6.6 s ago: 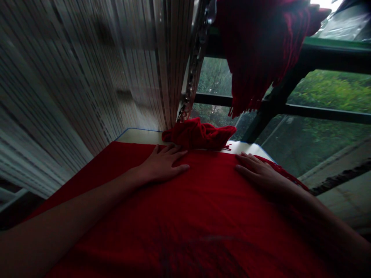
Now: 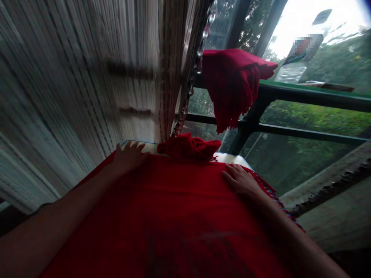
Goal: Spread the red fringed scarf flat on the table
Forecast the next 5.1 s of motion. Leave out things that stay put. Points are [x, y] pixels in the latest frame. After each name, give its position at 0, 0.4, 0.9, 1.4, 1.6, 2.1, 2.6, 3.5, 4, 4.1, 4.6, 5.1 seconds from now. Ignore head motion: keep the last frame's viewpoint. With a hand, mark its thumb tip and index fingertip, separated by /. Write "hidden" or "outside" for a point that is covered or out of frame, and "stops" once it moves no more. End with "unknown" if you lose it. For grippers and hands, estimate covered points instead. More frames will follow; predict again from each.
left hand: [151, 155]/[147, 148] [156, 162]/[152, 153] [160, 170]/[159, 159] [161, 162]/[160, 155] [160, 163]/[159, 154] stops

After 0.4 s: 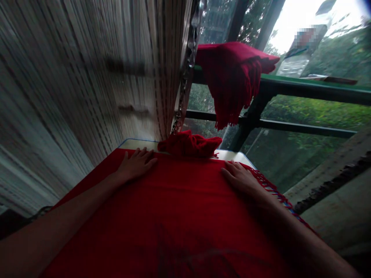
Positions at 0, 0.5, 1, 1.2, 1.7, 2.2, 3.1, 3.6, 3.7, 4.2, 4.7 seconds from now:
left hand: [156, 160]/[152, 151] [160, 167]/[159, 156] [161, 159]/[160, 152] [160, 160]/[159, 152] stops

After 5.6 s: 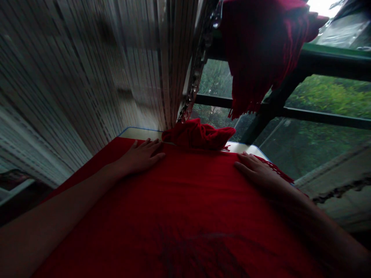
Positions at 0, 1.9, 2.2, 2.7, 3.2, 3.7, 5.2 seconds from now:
left hand: [165, 154]/[162, 142] [165, 154]/[162, 142] [165, 154]/[162, 142] [168, 157]/[165, 145] [169, 158]/[172, 144] [175, 162]/[175, 148] [200, 142]/[197, 139]
right hand: [235, 163]/[238, 155] [254, 160]/[256, 155] [264, 160]/[262, 151] [229, 166]/[227, 155] [239, 163]/[238, 155] stops

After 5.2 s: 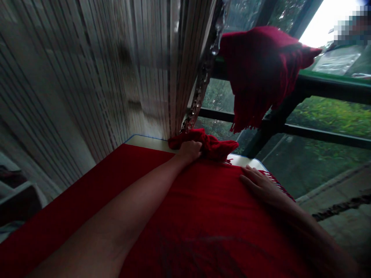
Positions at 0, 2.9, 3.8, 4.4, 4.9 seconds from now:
small bunched red fringed scarf: [205, 144] [207, 145] [207, 146] [209, 143] [213, 144]
left hand: [202, 153]/[199, 150] [204, 156]/[201, 157] [210, 158]/[209, 155] [223, 156]/[223, 152] [244, 159]/[242, 154]

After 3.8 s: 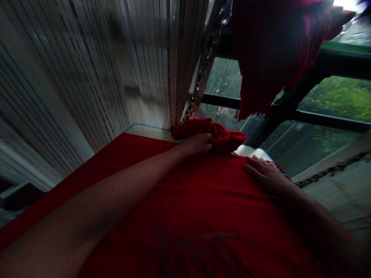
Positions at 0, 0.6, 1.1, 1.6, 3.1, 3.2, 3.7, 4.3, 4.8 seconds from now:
small bunched red fringed scarf: [210, 134] [212, 131] [215, 134] hidden [223, 132] [223, 132] [223, 132] [227, 136] [227, 136]
left hand: [212, 147]/[211, 144] [226, 145]/[226, 141] [248, 148]/[246, 143] unknown
right hand: [245, 167]/[245, 159] [245, 167]/[243, 159] [240, 167]/[240, 151] [239, 165]/[241, 149] unknown

